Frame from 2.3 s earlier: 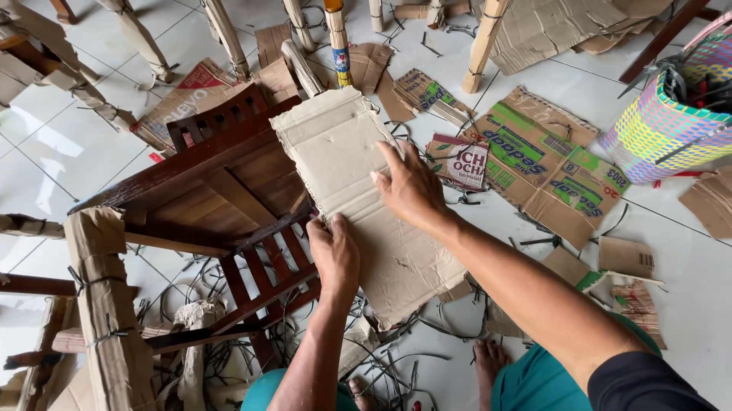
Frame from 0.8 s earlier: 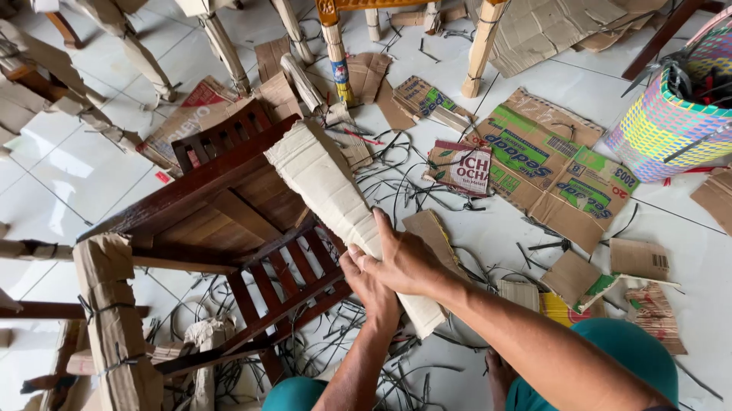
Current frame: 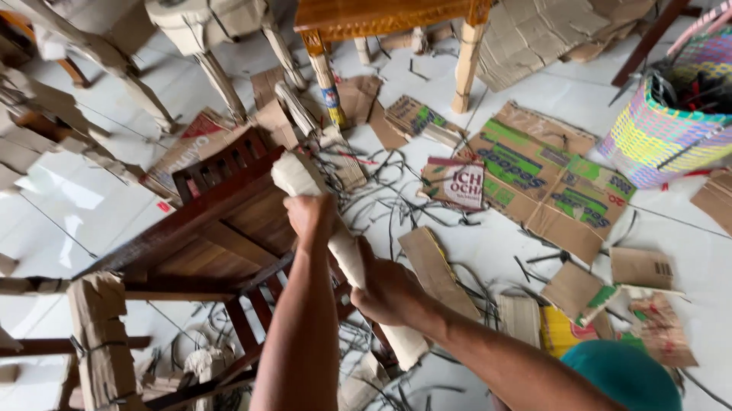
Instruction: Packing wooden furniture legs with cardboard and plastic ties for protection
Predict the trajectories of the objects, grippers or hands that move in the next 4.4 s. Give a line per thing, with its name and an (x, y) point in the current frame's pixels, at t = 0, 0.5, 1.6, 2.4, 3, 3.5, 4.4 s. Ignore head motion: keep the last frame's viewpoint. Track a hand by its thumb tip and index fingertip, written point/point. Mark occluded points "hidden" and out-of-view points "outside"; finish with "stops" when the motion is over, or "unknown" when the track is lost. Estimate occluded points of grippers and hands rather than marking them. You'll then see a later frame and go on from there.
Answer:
beige cardboard sheet: (345, 253) (344, 249) (352, 266) (350, 258) (352, 261) (351, 254) (352, 278)
left hand: (327, 200)/(301, 205) (320, 181)/(296, 187) (320, 170)/(302, 195) (338, 193)/(298, 215) (356, 219)/(319, 224) (357, 222)/(324, 226) (385, 306)/(328, 288)
right hand: (357, 295)/(357, 255) (360, 290)/(360, 235) (313, 246)/(325, 221) (370, 319)/(368, 258) (349, 306)/(360, 255) (369, 296)/(361, 278) (429, 330)/(434, 334)

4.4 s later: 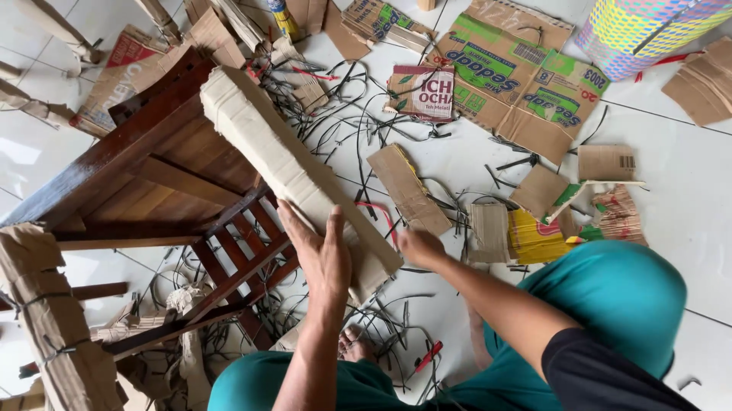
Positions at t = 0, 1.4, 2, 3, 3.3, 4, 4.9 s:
beige cardboard sheet: (300, 183) (304, 195) (304, 195) (277, 172) (283, 176) (283, 173) (286, 178)
black plastic tie: hidden (508, 265) (384, 301) (317, 221) (318, 212) (321, 211) (329, 213)
left hand: (337, 207)/(277, 197) (465, 303)/(409, 244) (421, 311)/(423, 322) (338, 240)/(337, 219) (343, 245)/(343, 217) (346, 247)/(349, 257) (339, 251)/(327, 250)
right hand: (397, 237)/(402, 240) (510, 239)/(493, 232) (419, 325)/(405, 291) (362, 263)/(340, 247) (359, 253)/(353, 260) (357, 250)/(354, 253) (365, 248)/(377, 261)

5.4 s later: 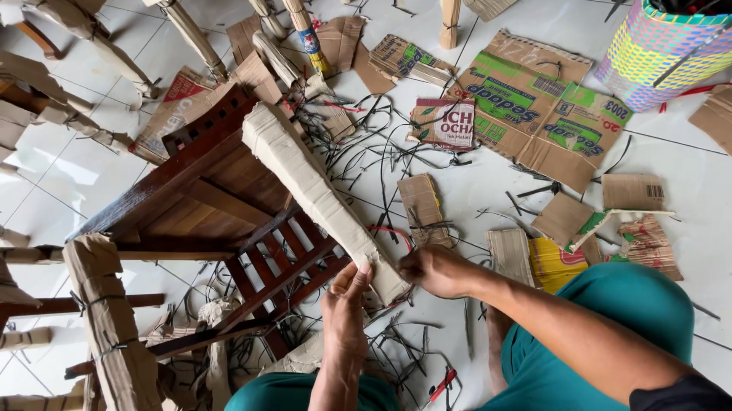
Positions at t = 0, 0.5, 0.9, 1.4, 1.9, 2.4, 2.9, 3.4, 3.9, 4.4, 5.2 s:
black plastic tie: (397, 303) (365, 272) (361, 273) (356, 271) (366, 265) (373, 237) (378, 225) (355, 275) (355, 242) (360, 252) (359, 262)
left hand: (371, 266)/(374, 255) (362, 263)/(365, 268) (362, 266)/(367, 273) (358, 279)/(351, 270) (361, 248)/(346, 241) (380, 261)/(371, 243) (378, 257)/(380, 246) (377, 270)/(367, 285) (367, 254)/(381, 261) (345, 254)/(363, 243) (351, 259)/(368, 240)
right hand: (410, 272)/(424, 281) (366, 274)/(412, 270) (367, 273)/(409, 263) (369, 277)/(359, 243) (364, 278)/(386, 277) (367, 245)/(368, 255) (383, 229)/(380, 223) (330, 247)/(325, 245) (383, 225)/(370, 227) (378, 249)/(374, 244) (381, 255)/(379, 261)

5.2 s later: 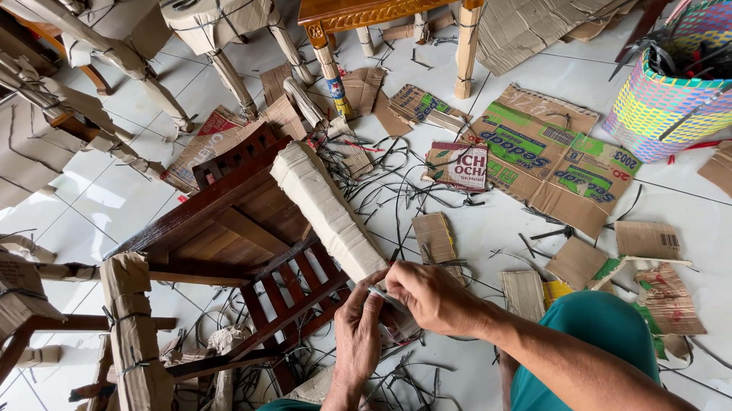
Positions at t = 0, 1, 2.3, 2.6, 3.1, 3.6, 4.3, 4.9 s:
black plastic tie: (382, 293) (396, 285) (394, 286) (395, 291) (397, 300) (390, 279) (393, 280) (391, 272)
left hand: (375, 290)/(391, 273) (359, 290)/(369, 296) (353, 300)/(387, 265) (389, 298)/(409, 273) (373, 306)/(396, 263) (392, 295)/(394, 286) (363, 290)/(364, 298) (370, 278)/(381, 293)
right hand: (404, 288)/(402, 294) (413, 247)/(414, 263) (401, 285)/(414, 289) (394, 297)/(411, 297) (387, 281)/(399, 289) (386, 279)/(398, 288) (392, 263)/(392, 272) (400, 283)/(397, 254)

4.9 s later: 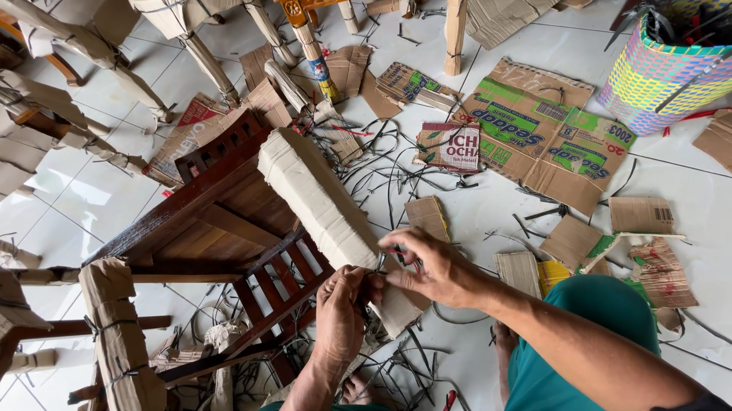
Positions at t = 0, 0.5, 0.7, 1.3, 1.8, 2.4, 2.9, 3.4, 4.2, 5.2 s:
beige cardboard sheet: (340, 228) (340, 228) (340, 228) (340, 228) (340, 228) (340, 228) (324, 226) (326, 223) (336, 229) (323, 230)
black plastic tie: (381, 265) (374, 285) (381, 282) (377, 285) (378, 290) (377, 285) (365, 297) (371, 287) (378, 278) (360, 281)
left hand: (359, 272)/(371, 288) (349, 300)/(341, 316) (357, 301)/(357, 291) (363, 313)/(368, 315) (369, 312)/(372, 323) (361, 300)/(368, 312) (358, 307)/(367, 300) (369, 298)/(369, 290) (373, 286)/(370, 289) (357, 280)/(361, 289)
right hand: (390, 276)/(386, 246) (395, 271)/(410, 279) (399, 268)/(412, 277) (392, 313)/(378, 299) (350, 351)/(356, 344) (384, 332)/(377, 333) (365, 288)/(370, 291) (369, 279)/(377, 286) (375, 264)/(370, 264) (364, 278)/(368, 278)

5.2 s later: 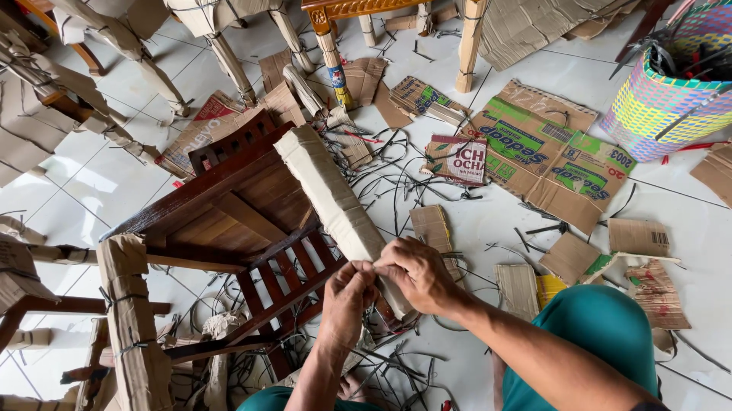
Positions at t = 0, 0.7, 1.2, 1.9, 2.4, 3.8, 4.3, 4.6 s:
black plastic tie: (374, 271) (368, 287) (381, 287) (379, 280) stops
left hand: (371, 270)/(374, 279) (366, 276)/(373, 287) (376, 285)/(380, 290) (373, 278)/(377, 281) (375, 279)/(378, 286) (370, 286)/(365, 308) (360, 292)/(366, 295) (354, 292)/(376, 294)
right hand: (378, 268)/(382, 269) (357, 267)/(370, 217) (353, 255)/(376, 218) (367, 227)/(356, 211) (383, 268)/(389, 271) (381, 248)/(390, 264) (379, 252)/(384, 270) (380, 251)/(381, 269)

